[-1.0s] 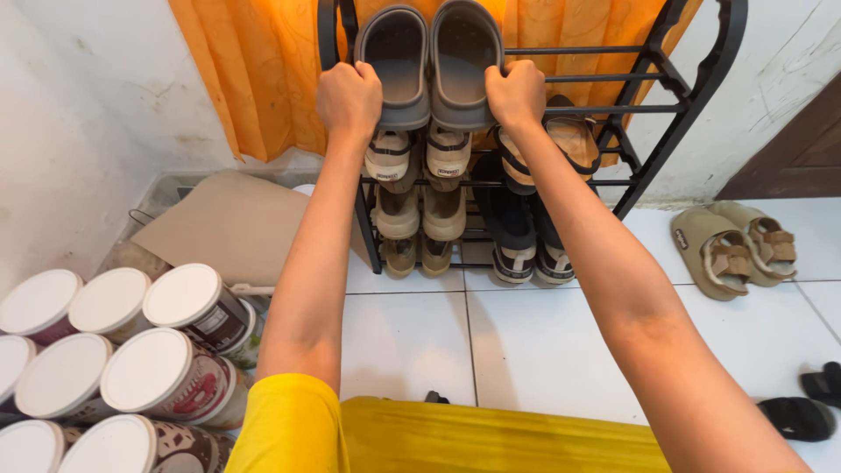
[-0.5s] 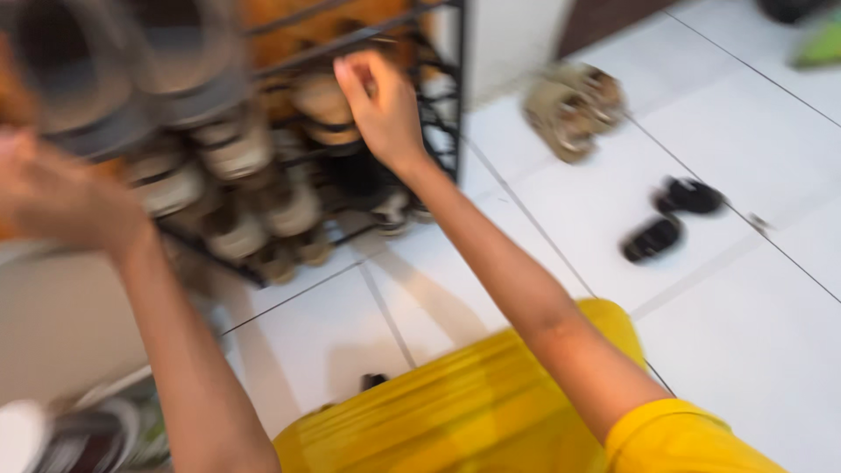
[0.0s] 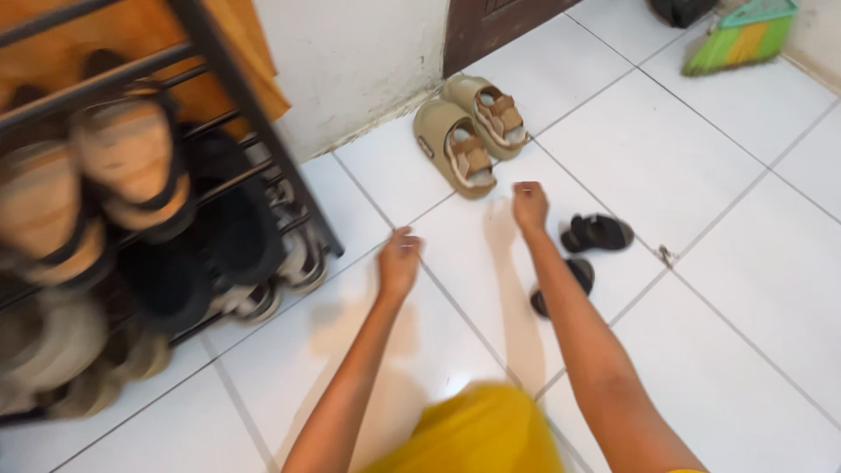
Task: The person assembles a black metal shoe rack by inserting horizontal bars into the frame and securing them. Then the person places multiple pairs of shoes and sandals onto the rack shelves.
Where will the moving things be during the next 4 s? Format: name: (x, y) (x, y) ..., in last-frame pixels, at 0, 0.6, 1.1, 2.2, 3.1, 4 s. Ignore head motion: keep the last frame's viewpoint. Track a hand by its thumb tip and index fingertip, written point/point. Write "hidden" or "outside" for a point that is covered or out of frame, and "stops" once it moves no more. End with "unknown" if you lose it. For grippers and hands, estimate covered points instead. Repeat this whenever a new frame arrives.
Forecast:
beige slipper with small tan shoe inside: (455, 147) (457, 147) (431, 285) outside hidden hidden
beige slipper with small tan shoe inside: (489, 114) (506, 115) (496, 265) (24, 5) hidden hidden
small black sandal: (568, 285) (568, 285) (568, 285) hidden (569, 263) (477, 277)
small black sandal: (597, 234) (597, 234) (597, 234) (597, 234) (597, 234) (542, 304)
left hand: (419, 236)/(411, 229) (488, 181)/(440, 174) (435, 329)/(404, 307) outside (371, 290)/(325, 266) (480, 322)/(477, 294)
right hand: (517, 180)/(521, 181) (510, 157)/(513, 155) (489, 295)/(485, 285) (155, 30)/(196, 57) (531, 265)/(543, 256) (488, 308)/(501, 290)

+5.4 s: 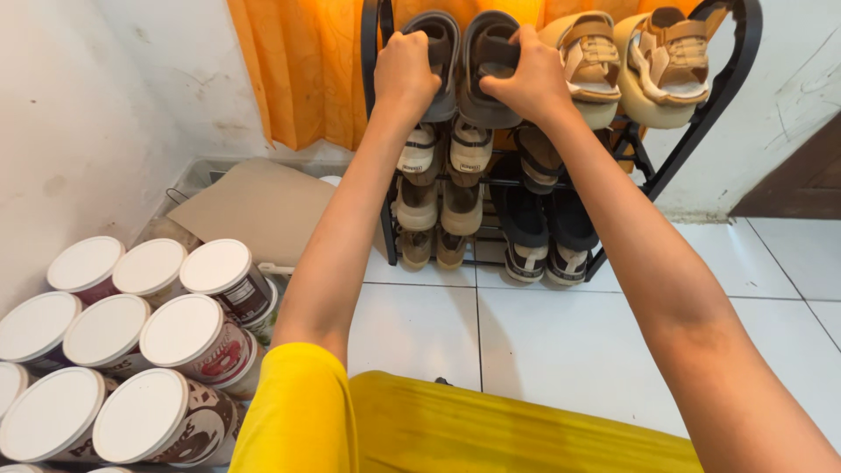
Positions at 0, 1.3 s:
black metal shoe rack: (526, 145) (497, 169)
left hand: (430, 73)/(421, 48) (376, 157)/(363, 146)
right hand: (489, 80)/(516, 40) (647, 159)/(692, 144)

